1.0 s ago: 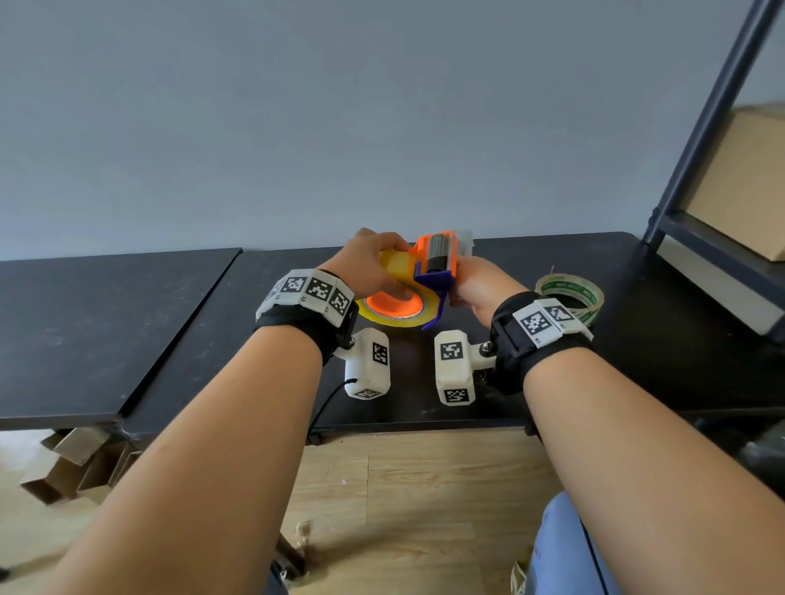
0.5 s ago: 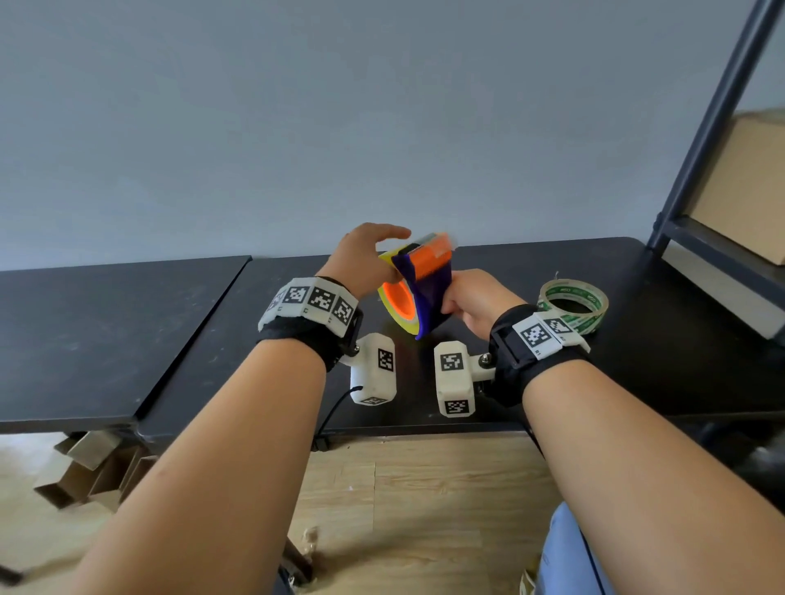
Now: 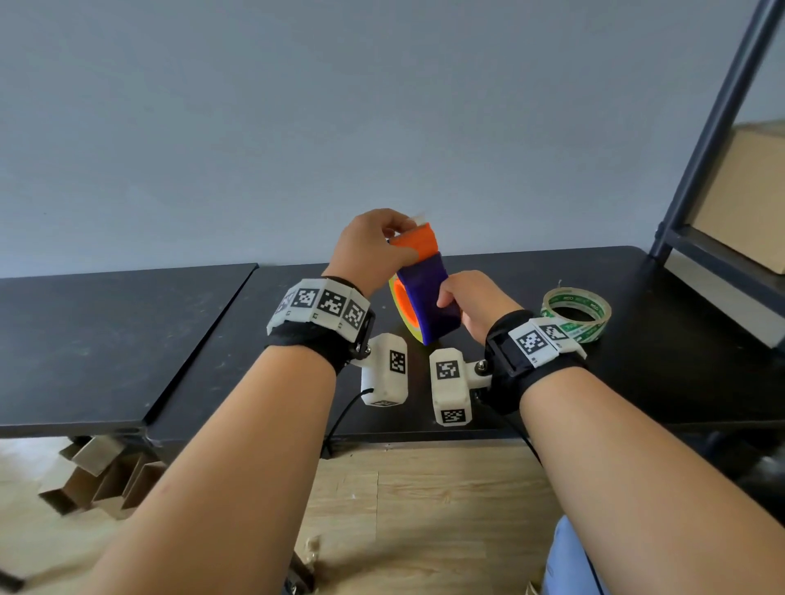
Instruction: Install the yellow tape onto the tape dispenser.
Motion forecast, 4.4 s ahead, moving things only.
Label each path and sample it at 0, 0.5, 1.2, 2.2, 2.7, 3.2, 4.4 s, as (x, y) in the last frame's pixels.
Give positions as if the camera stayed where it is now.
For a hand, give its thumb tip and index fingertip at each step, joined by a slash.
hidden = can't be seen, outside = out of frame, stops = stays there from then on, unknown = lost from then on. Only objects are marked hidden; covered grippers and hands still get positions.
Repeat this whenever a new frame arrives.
orange and blue tape dispenser: (424, 282) (412, 284) (414, 283) (406, 285) (404, 287) (399, 284) (424, 269)
yellow tape roll: (408, 307) (437, 334) (416, 317) (412, 320) (407, 320) (422, 325) (449, 317)
small scrap of clear tape: hidden hidden hidden hidden hidden (353, 244) (359, 226)
left hand: (410, 250)/(415, 228) (368, 206)/(366, 219) (377, 217)/(381, 224) (368, 231)/(372, 236) (364, 235)/(368, 243) (354, 228)/(354, 231) (359, 229)/(369, 235)
right hand: (441, 304)/(441, 295) (403, 275)/(411, 291) (409, 267)/(420, 295) (399, 265)/(411, 285) (398, 265)/(406, 281) (390, 267)/(404, 285) (409, 254)/(424, 280)

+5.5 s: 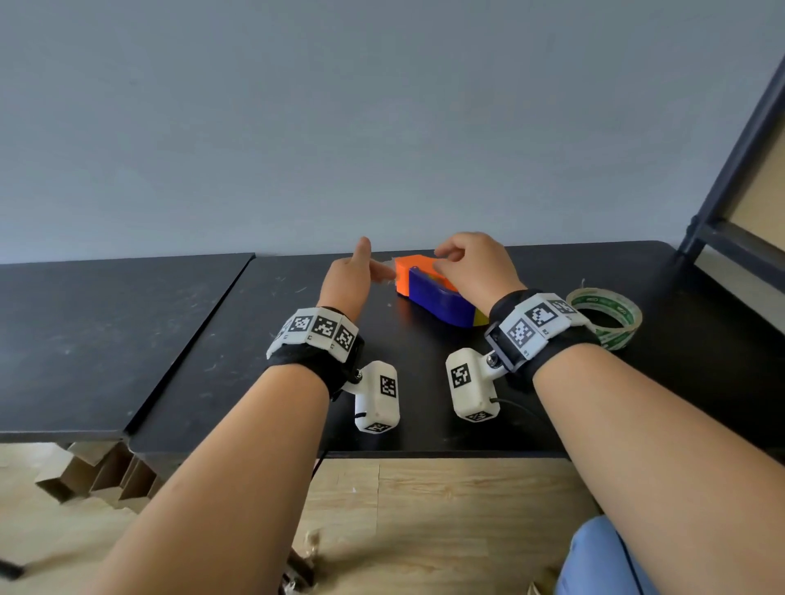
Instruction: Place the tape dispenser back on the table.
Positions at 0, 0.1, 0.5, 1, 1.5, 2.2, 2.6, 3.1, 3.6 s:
orange and blue tape dispenser: (434, 291) (434, 291) (434, 291) (434, 291) (434, 291) (434, 291) (432, 279) (417, 273) (399, 274)
yellow tape roll: (478, 317) (478, 317) (478, 317) (478, 317) (478, 317) (478, 317) (472, 312) (465, 305) (432, 308)
green and white printed tape roll: (604, 318) (604, 318) (604, 318) (604, 318) (604, 318) (603, 318) (580, 313) (526, 305) (501, 300)
small scrap of clear tape: hidden hidden (447, 285) (518, 276) (584, 309) (588, 322) hidden hidden hidden
left hand: (362, 244)/(395, 277) (376, 240)/(410, 280) (426, 239)/(456, 293) (457, 275)/(462, 289) (545, 304)/(556, 307) (582, 313)/(575, 307) (503, 293)/(501, 296) (446, 309)/(450, 308) (411, 306)/(423, 295)
right hand: (436, 260)/(435, 255) (435, 258)/(429, 248) (453, 274)/(446, 277) (529, 278)/(536, 286) (589, 308)/(605, 314) (591, 316)/(603, 315) (565, 308)/(584, 308) (512, 300)/(532, 303) (502, 287)/(512, 291)

